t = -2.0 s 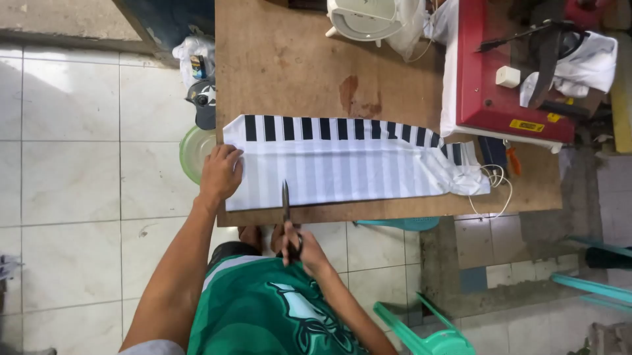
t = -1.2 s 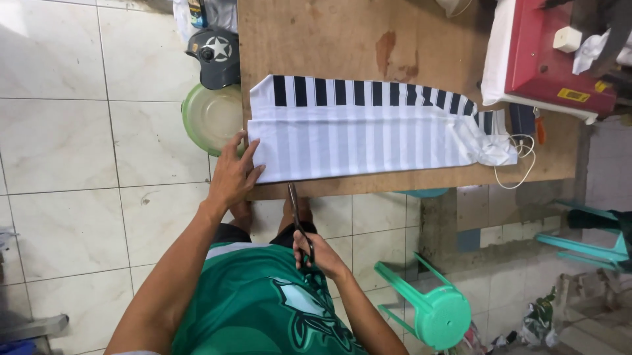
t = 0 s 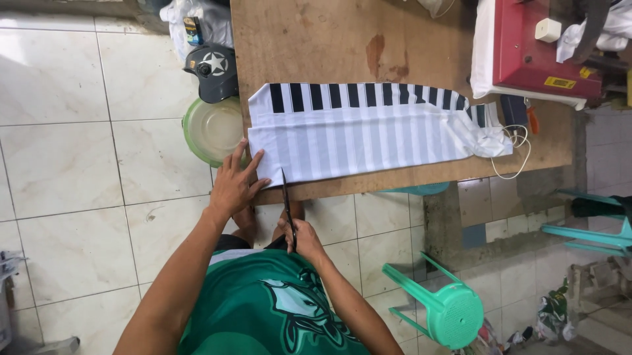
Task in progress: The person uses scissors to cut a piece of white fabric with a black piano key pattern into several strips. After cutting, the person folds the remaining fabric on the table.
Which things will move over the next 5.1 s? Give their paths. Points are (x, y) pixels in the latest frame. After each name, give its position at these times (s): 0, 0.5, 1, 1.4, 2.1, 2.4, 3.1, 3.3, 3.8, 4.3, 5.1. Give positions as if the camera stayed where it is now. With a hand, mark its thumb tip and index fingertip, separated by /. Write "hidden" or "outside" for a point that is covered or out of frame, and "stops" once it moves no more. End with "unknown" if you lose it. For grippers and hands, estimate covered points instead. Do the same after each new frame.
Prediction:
dark metal scissors: (288, 210) (287, 200) (285, 190) (284, 180) (281, 165) (280, 161) (279, 142) (278, 135) (277, 119) (314, 146) (325, 226)
white fabric with piano key pattern: (371, 134) (372, 133) (372, 131) (373, 130) (373, 127) (373, 125) (375, 123) (376, 123) (378, 124) (400, 125) (401, 125)
plain white fabric offcut: hidden hidden hidden hidden hidden hidden hidden hidden (259, 132) (261, 122) outside
left hand: (269, 178)/(263, 150) (269, 179)/(262, 150) (269, 179)/(261, 149) (269, 180)/(261, 149) (268, 180)/(261, 149) (268, 179)/(261, 148) (269, 179)/(261, 148) (268, 178)/(260, 149) (269, 179)/(260, 150) (262, 151)/(264, 145) (286, 149)/(284, 129)
right hand: (276, 217)/(287, 238) (275, 206)/(286, 229) (271, 198)/(284, 218) (271, 187)/(283, 208) (268, 169)/(280, 194) (264, 165)/(277, 189) (262, 145)/(277, 171) (262, 135)/(276, 159) (262, 117)/(276, 143) (303, 158)/(309, 188) (315, 228)/(324, 248)

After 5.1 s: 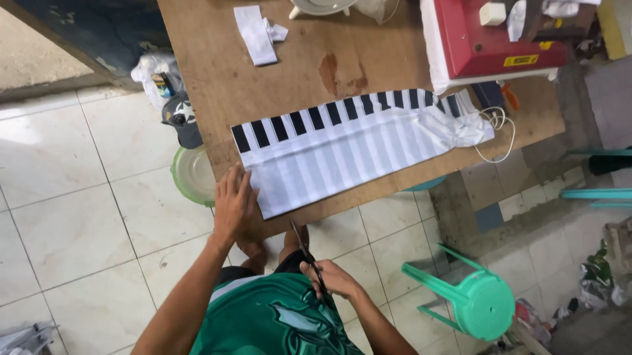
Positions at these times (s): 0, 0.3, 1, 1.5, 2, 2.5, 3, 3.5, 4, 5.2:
dark metal scissors: (308, 257) (296, 246) (292, 240) (286, 230) (284, 220) (280, 211) (276, 198) (271, 186) (263, 170) (297, 233)
white fabric strip with black block: hidden hidden hidden hidden hidden hidden hidden hidden (252, 166) (252, 182)
left hand: (256, 190)/(249, 172) (269, 211)/(260, 187) (270, 213)/(261, 187) (270, 212)/(260, 186) (270, 213)/(260, 186) (270, 213)/(259, 186) (268, 212)/(258, 186) (268, 212)/(258, 186) (269, 212)/(257, 185) (271, 222)/(260, 197)
right hand: (297, 263)/(311, 280) (286, 256)/(301, 275) (281, 250)/(296, 267) (276, 241)/(292, 258) (274, 232)/(289, 248) (268, 221)/(286, 238) (263, 207)/(280, 225) (258, 195)/(275, 214) (251, 178)/(269, 200) (295, 248)/(308, 264)

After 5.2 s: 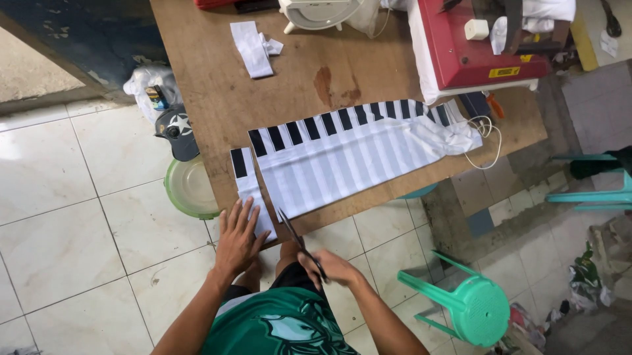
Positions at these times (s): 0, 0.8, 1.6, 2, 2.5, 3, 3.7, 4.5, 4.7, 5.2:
dark metal scissors: (297, 243) (311, 241) (309, 238) (306, 230) (302, 215) (298, 203) (292, 190) (286, 170) (284, 164) (298, 174)
left hand: (270, 233)/(260, 207) (290, 217)/(280, 190) (290, 219)/(279, 191) (290, 220)/(279, 191) (289, 219)/(278, 191) (287, 219)/(278, 190) (288, 218)/(277, 190) (288, 217)/(277, 189) (288, 217)/(277, 189) (188, 271)/(171, 258)
right hand: (296, 258)/(309, 274) (302, 252)/(314, 270) (297, 249)/(312, 266) (296, 240)/(311, 257) (290, 228)/(306, 243) (287, 213)/(303, 231) (282, 199)/(298, 218) (272, 173)/(289, 192) (271, 165)/(288, 187) (288, 187)/(305, 205)

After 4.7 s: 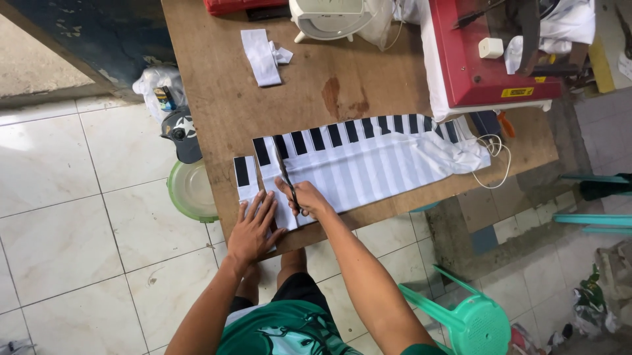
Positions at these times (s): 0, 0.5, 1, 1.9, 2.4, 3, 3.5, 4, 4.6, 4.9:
dark metal scissors: (285, 177) (299, 189) (342, 269) (345, 258) (327, 247) (325, 244) (323, 236) (321, 228) (315, 208) (316, 204)
white fabric with piano key pattern: (365, 167) (375, 170) (375, 170) (380, 165) stops
left hand: (287, 230)/(277, 201) (183, 279)/(167, 265) outside/(177, 351) (294, 199)/(295, 194) (305, 210)/(298, 188) (305, 211)/(296, 187) stops
right hand: (272, 178)/(288, 200) (288, 203)/(304, 221) (332, 277)/(340, 299) (337, 269)/(349, 285) (316, 255)/(325, 274) (316, 252)/(328, 272) (314, 246)/(328, 264) (311, 238)/(325, 256) (306, 215)/(318, 236) (306, 210)/(318, 231)

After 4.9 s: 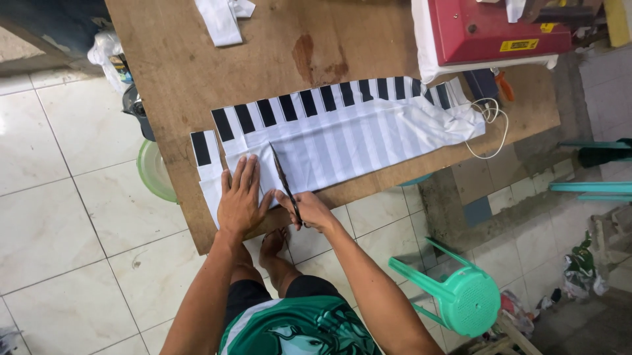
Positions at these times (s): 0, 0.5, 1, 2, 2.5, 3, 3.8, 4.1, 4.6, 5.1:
dark metal scissors: (284, 183) (280, 171) (275, 156) (311, 221) (342, 237) (339, 240) (319, 220) (319, 220) (316, 210) (313, 198)
white fabric with piano key pattern: (354, 137) (356, 137) (362, 134) (373, 138) (377, 141) (380, 137) (370, 133) stops
white fabric strip with black block: (235, 153) (235, 153) (235, 153) (233, 169) stops
white fabric strip with black block: hidden hidden (256, 148) (260, 167) (258, 156) stops
left hand: (275, 191)/(259, 164) (274, 192)/(258, 164) (276, 191)/(259, 164) (269, 209)/(266, 183) (293, 157)/(286, 129) (290, 173)/(289, 154) (301, 192)/(286, 157) stops
right hand: (272, 191)/(289, 214) (267, 177)/(284, 200) (261, 162)/(278, 184) (309, 234)/(320, 256) (340, 253)/(342, 267) (334, 254)/(334, 264) (310, 232)/(322, 250) (309, 231)/(325, 249) (306, 220)/(321, 240) (302, 208)/(318, 229)

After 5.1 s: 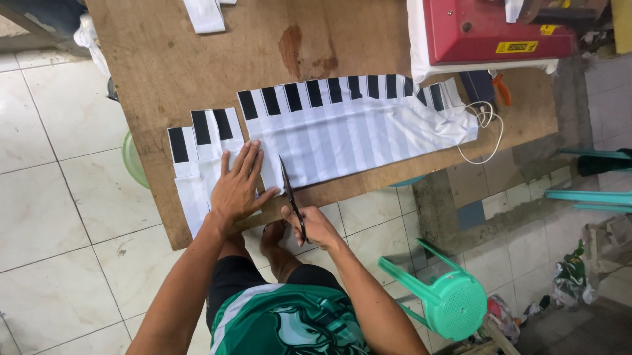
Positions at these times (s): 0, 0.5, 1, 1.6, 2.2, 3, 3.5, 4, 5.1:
dark metal scissors: (290, 197) (287, 183) (282, 171) (280, 154) (274, 135) (323, 209) (338, 228) (335, 227) (318, 214)
white fabric with piano key pattern: (353, 131) (352, 129) (352, 130) (357, 130) (363, 126) (373, 135) (372, 133) (371, 130) (370, 127)
white fabric strip with black block: hidden hidden hidden (260, 140) (260, 138) (259, 161) (264, 180) stops
left hand: (279, 191)/(263, 153) (278, 191)/(262, 151) (276, 190)/(263, 153) (278, 190)/(262, 152) (278, 190)/(263, 153) (273, 210)/(258, 174) (279, 122)/(276, 116) (274, 116)/(268, 115) (298, 184)/(286, 148)
right hand: (278, 207)/(295, 229) (275, 191)/(292, 215) (268, 180)/(286, 203) (266, 162)/(281, 186) (260, 143)/(277, 165) (309, 222)/(320, 239) (330, 250)/(339, 262) (330, 247)/(337, 260) (308, 227)/(318, 243)

